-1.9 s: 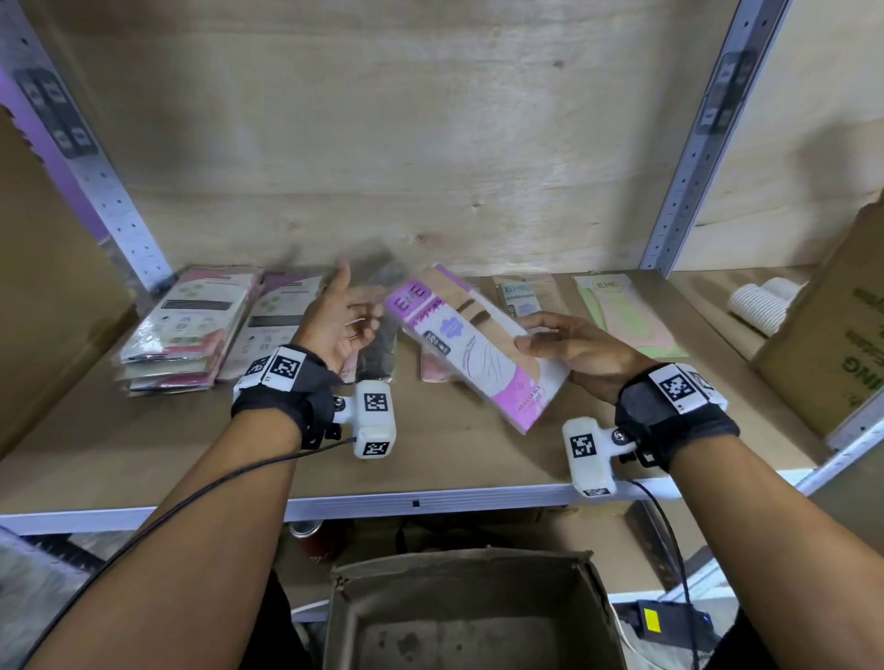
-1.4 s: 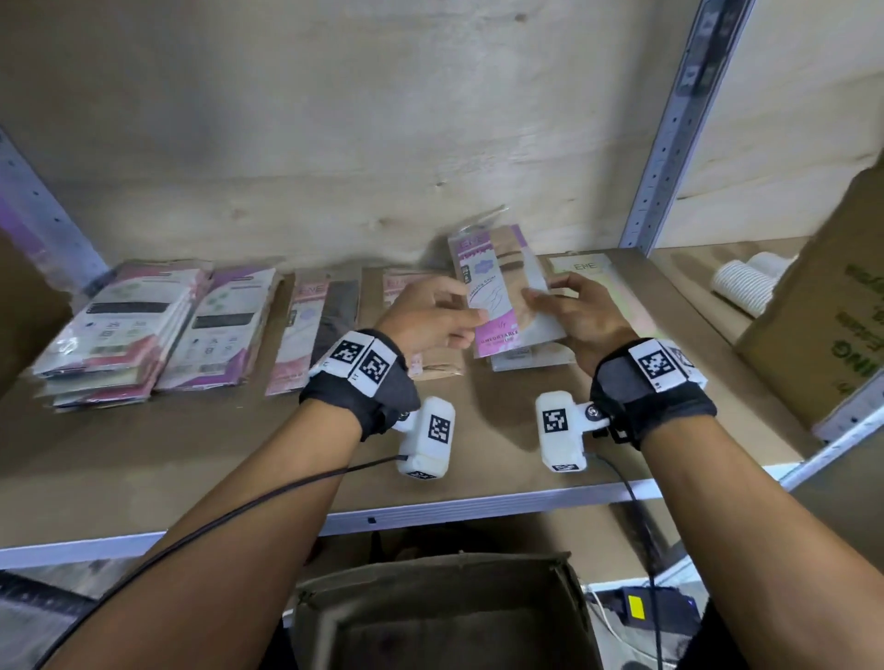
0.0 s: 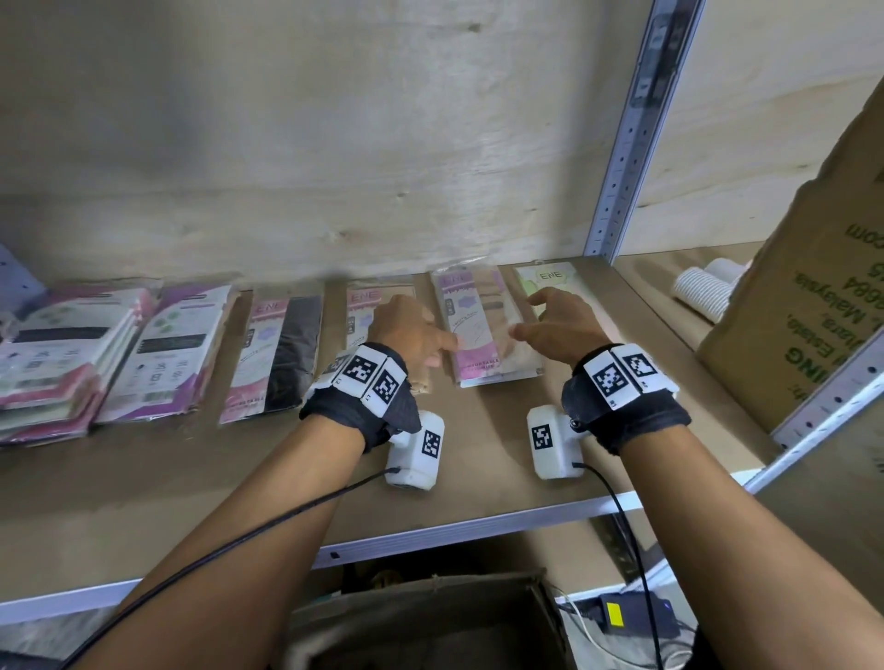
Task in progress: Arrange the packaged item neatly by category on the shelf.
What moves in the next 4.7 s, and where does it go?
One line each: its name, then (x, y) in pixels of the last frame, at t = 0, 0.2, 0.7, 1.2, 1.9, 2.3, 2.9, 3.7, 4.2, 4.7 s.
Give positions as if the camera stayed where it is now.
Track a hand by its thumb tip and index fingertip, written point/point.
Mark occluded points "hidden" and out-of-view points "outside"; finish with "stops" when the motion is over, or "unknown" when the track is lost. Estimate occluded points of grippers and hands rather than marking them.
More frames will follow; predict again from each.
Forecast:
purple-label beige sock packet: (173, 352) (173, 352) (173, 352) (173, 352) (175, 349) (158, 365) (184, 311) (409, 364) (418, 378) (410, 378)
left hand: (464, 343)/(441, 328) (402, 317)/(387, 297) (174, 315)/(164, 301) (52, 325)/(54, 312) (84, 327)/(83, 329) (96, 326)/(104, 322) (176, 277)/(187, 295) (320, 284)/(322, 293) (322, 274)/(326, 299) (301, 273)/(292, 321)
right hand: (511, 328)/(530, 302) (502, 308)/(507, 294) (307, 350)/(302, 345) (171, 360)/(188, 360) (199, 363)/(207, 363) (171, 379)/(187, 384) (239, 356)/(240, 343) (442, 362)/(429, 335) (462, 382)/(439, 352) (458, 379)/(445, 364)

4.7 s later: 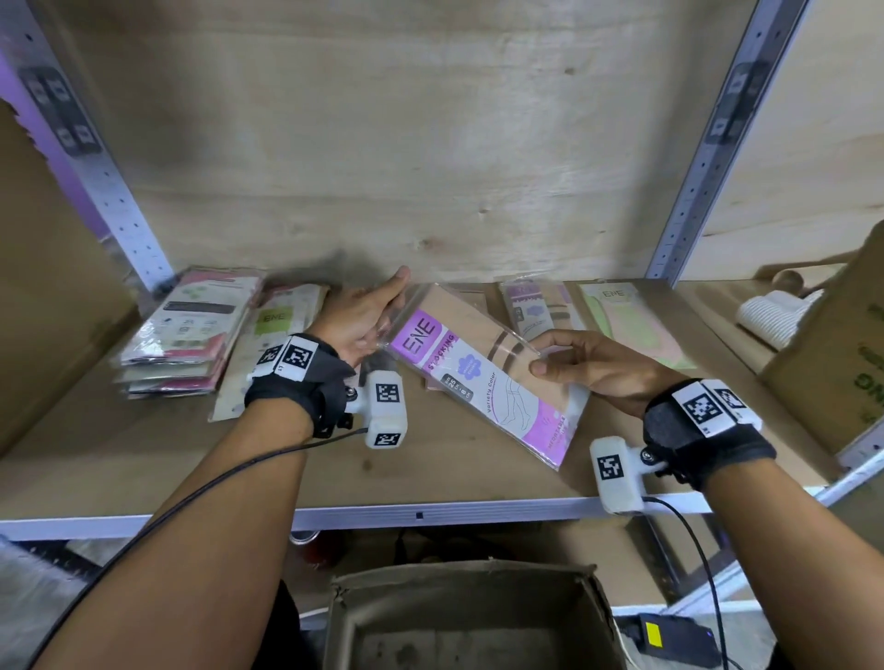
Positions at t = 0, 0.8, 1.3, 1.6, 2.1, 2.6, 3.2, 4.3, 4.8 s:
purple-label beige sock packet: (489, 370) (559, 300) (555, 322) (543, 314) stops
green sock packet: (271, 336) (271, 336) (271, 336) (271, 336) (271, 336) (271, 336) (271, 336) (383, 312) (478, 355)
left hand: (409, 270)/(398, 309) (540, 327)/(528, 304) (538, 350)/(516, 321) (539, 354)/(518, 328) (510, 329)/(491, 308) (314, 292)/(316, 283) (188, 297)/(199, 290) (342, 295)/(348, 297) (421, 295)/(416, 303)
right hand: (534, 374)/(522, 360) (585, 314)/(593, 313) (582, 344)/(590, 318) (578, 355)/(589, 329) (591, 320)/(597, 303) (403, 338)/(394, 337) (274, 351)/(295, 326) (405, 355)/(400, 321) (510, 352)/(505, 335)

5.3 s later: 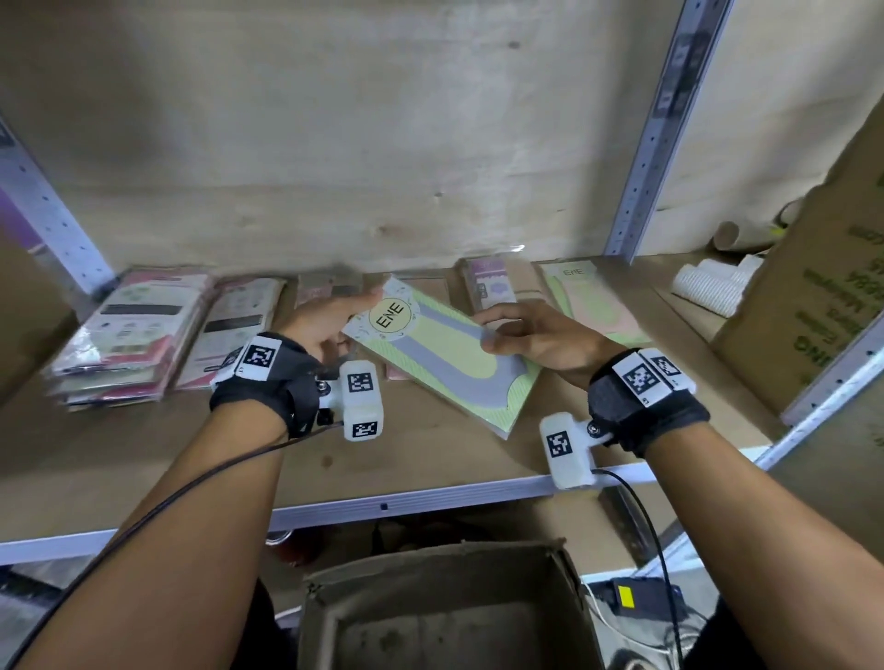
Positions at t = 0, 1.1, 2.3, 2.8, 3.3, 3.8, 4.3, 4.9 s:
green sock packet: (449, 354) (500, 267) (593, 297) stops
pink-label beige sock packet: (232, 327) (232, 327) (232, 327) (232, 327) (232, 327) (232, 327) (213, 313) (244, 273)
left hand: (383, 290)/(379, 310) (491, 311)/(471, 304) (593, 324)/(564, 297) (578, 287)/(553, 280) (336, 295)/(335, 305) (132, 301)/(144, 307) (92, 308)/(109, 317) (195, 227)/(221, 255)
right hand: (483, 346)/(471, 325) (526, 309)/(544, 283) (627, 312)/(631, 312) (630, 304)/(632, 308) (457, 304)/(446, 304) (248, 334)/(259, 340) (212, 336)/(218, 329) (281, 287)/(271, 278)

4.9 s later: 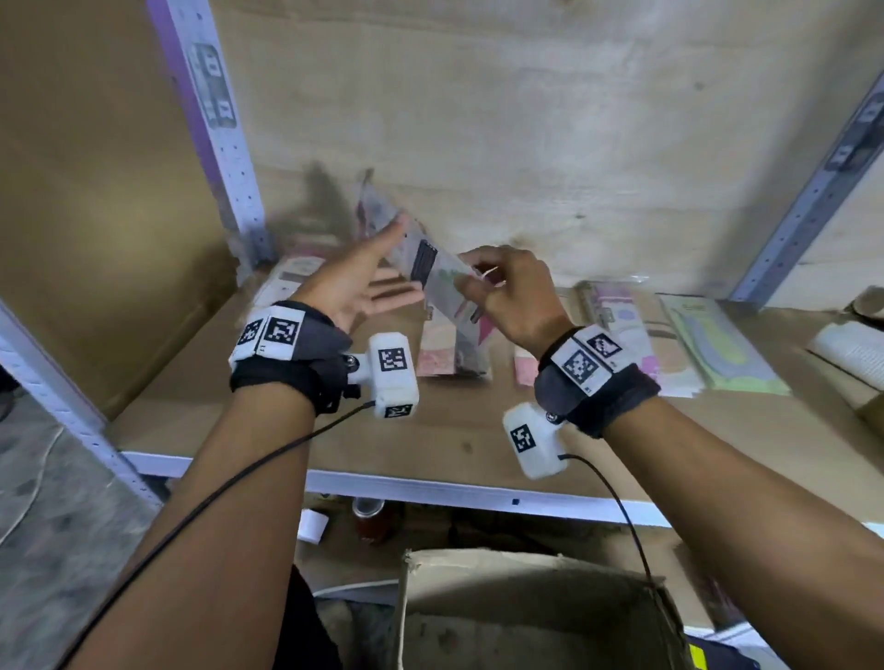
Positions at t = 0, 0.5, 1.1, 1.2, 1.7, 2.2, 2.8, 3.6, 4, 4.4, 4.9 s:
pink-label beige sock packet: (425, 263) (554, 344) (584, 360) (582, 363) (564, 326) (567, 276) (584, 342) (540, 342) (590, 282) (582, 295) (576, 325)
left hand: (415, 217)/(405, 244) (506, 289)/(496, 294) (510, 285)/(492, 284) (521, 289)/(514, 288) (489, 255)/(479, 278) (531, 306)/(527, 303) (535, 257)/(520, 274) (444, 261)/(451, 279) (525, 290)/(515, 320) (540, 346)/(534, 336) (540, 361)/(516, 348)
right hand: (463, 281)/(453, 271) (602, 314)/(594, 307) (617, 354)/(608, 339) (616, 360)/(603, 344) (643, 334)/(620, 333) (612, 324)/(587, 334) (603, 384)/(587, 378) (591, 364)/(575, 361) (597, 325)/(592, 324) (583, 331)/(594, 311) (582, 362)/(589, 353)

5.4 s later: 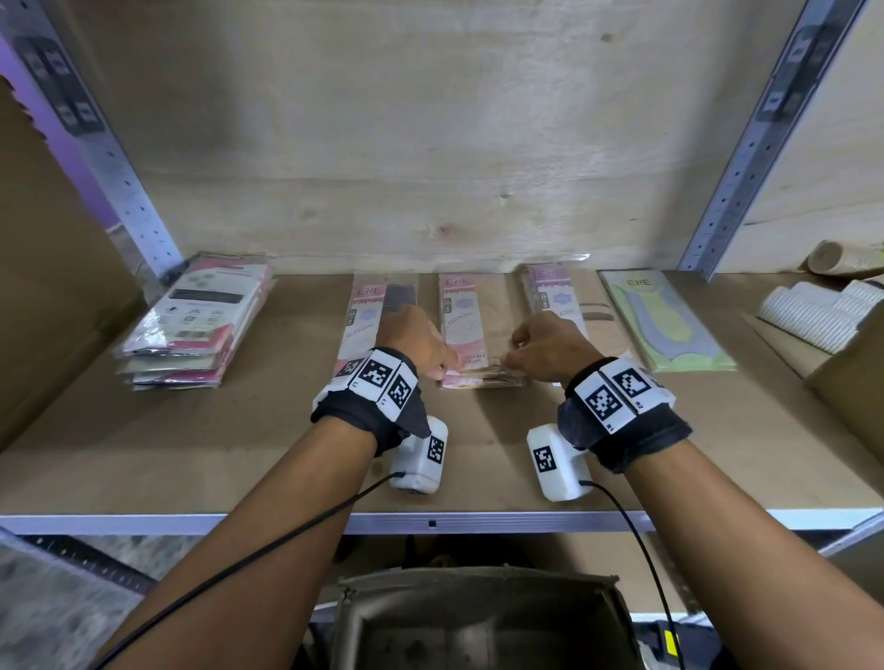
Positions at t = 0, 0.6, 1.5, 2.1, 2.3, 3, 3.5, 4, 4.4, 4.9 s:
pink-label beige sock packet: (478, 326) (475, 299) stops
pink-label black sock packet: (199, 304) (199, 304) (191, 303) (283, 303) (292, 282) (460, 342) (460, 364) (437, 360) (432, 357) (401, 292)
left hand: (456, 358)/(448, 357) (442, 335)/(421, 339) (175, 320)/(171, 338) (241, 259)/(245, 298) (268, 233)/(282, 271) (408, 282)/(406, 291) (368, 253)/(364, 297) (354, 252)/(389, 320) (332, 263)/(346, 300) (373, 318)/(372, 322)
right hand: (508, 360)/(516, 347) (504, 335)/(522, 303) (218, 327)/(217, 325) (322, 309)/(326, 298) (364, 328)/(358, 312) (507, 355)/(496, 336) (522, 373)/(502, 346) (503, 377)/(485, 356) (488, 372)/(473, 356) (411, 323)/(429, 315)

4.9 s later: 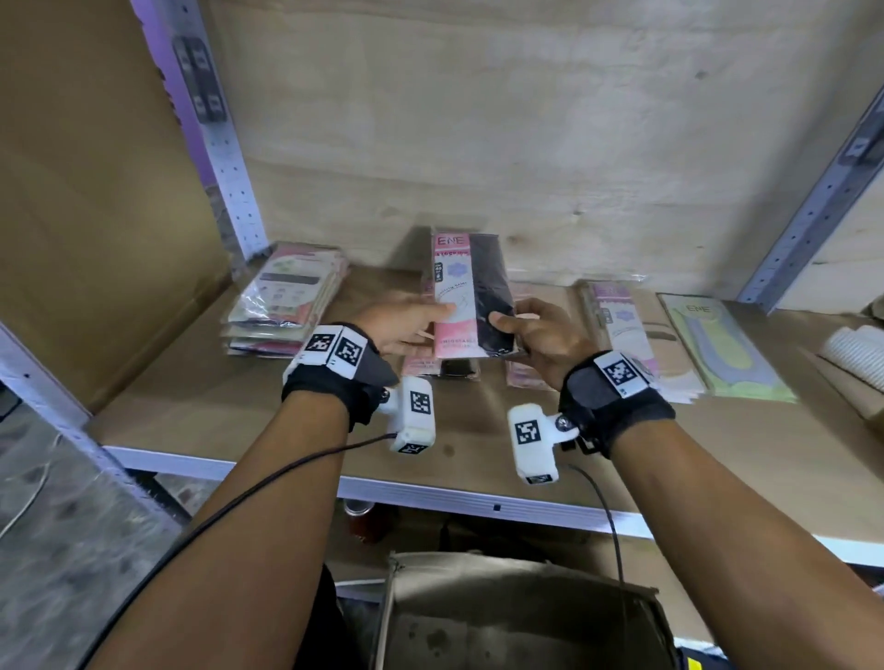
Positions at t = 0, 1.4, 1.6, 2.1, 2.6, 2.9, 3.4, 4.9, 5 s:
pink-label black sock packet: (471, 293) (444, 347) stops
pink-label black sock packet: (289, 286) (289, 286) (289, 286) (302, 283) (329, 270) (367, 268) (488, 314) (466, 270) (455, 272)
left hand: (455, 313)/(450, 316) (407, 299)/(384, 301) (331, 275)/(316, 272) (268, 304)/(260, 308) (312, 244)/(312, 278) (373, 258)/(373, 263) (469, 275)/(464, 281) (436, 300)/(430, 315) (432, 317)/(427, 315)
right hand: (489, 321)/(506, 315) (456, 334)/(471, 326) (402, 303)/(404, 296) (318, 302)/(327, 306) (369, 288)/(365, 272) (432, 312)/(427, 294) (555, 340)/(547, 326) (487, 308)/(505, 292) (469, 309)/(484, 298)

